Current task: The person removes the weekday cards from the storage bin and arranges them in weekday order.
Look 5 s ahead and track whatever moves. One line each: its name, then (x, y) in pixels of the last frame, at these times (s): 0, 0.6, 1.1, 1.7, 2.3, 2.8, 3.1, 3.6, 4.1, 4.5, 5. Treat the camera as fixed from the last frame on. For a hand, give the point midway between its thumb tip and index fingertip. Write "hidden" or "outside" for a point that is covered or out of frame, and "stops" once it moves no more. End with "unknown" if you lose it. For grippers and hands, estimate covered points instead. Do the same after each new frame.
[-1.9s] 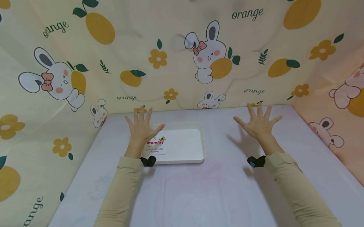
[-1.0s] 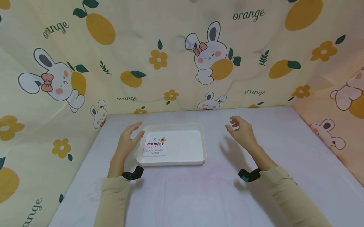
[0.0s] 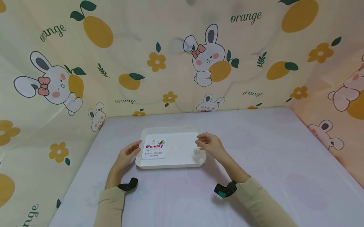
Monday flash card: (154, 148) (154, 148) (154, 148) (154, 148) (154, 148) (154, 148) (154, 148) (154, 148) (154, 148) (156, 147) (160, 144)
right hand: (200, 140) (181, 148) (171, 149) (169, 148) (168, 148) (167, 149) (167, 149) (167, 148) (167, 148) (170, 146) (175, 143)

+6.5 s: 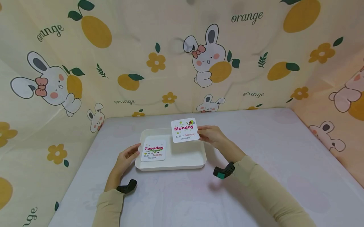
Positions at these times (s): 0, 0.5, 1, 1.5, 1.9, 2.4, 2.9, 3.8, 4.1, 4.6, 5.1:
Monday flash card: (185, 130) (193, 128) (201, 127) (208, 126) (213, 125) (215, 127) (215, 128) stops
right hand: (200, 130) (207, 129) (215, 128) (222, 127) (227, 126) (229, 127) (230, 128) (229, 129) (230, 129) (228, 130) (218, 133)

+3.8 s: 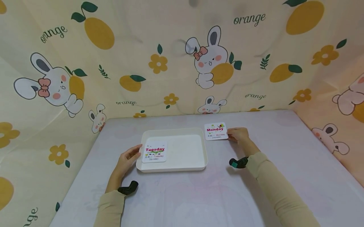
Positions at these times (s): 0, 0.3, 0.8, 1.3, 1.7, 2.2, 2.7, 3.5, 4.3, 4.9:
right hand: (231, 131) (232, 131) (230, 132) (220, 135) (212, 139) (198, 146) (187, 150) (173, 152) (172, 151) (171, 150)

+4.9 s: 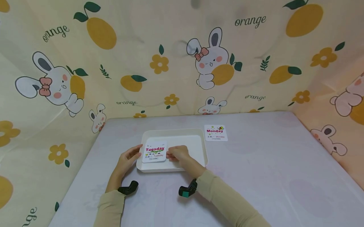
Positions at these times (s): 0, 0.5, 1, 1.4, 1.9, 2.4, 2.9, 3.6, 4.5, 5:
Tuesday flash card: (155, 151) (155, 152) (156, 150) (156, 150) (158, 148) (163, 146) (167, 145) (180, 141) (199, 131) (210, 128)
right hand: (171, 151) (168, 153) (169, 151) (169, 149) (173, 147) (177, 147) (182, 146) (195, 142) (214, 133) (225, 130)

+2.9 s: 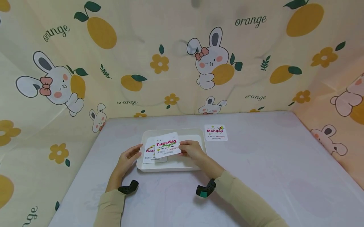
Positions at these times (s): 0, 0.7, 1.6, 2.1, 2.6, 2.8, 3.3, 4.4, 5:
Tuesday flash card: (167, 145) (180, 140) (199, 131) (210, 128) (220, 127) (224, 126) (233, 128) (242, 131) (242, 131)
right hand: (182, 146) (195, 142) (214, 133) (225, 130) (235, 128) (239, 128) (247, 131) (258, 132) (259, 133)

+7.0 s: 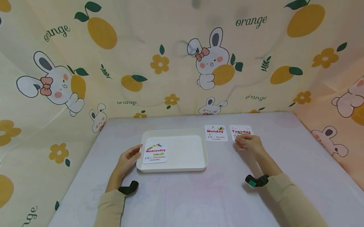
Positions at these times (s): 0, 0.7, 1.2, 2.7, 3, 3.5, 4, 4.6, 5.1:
right hand: (240, 138) (222, 144) (211, 150) (183, 153) (180, 153) (175, 153) (173, 152) (172, 152) (168, 152)

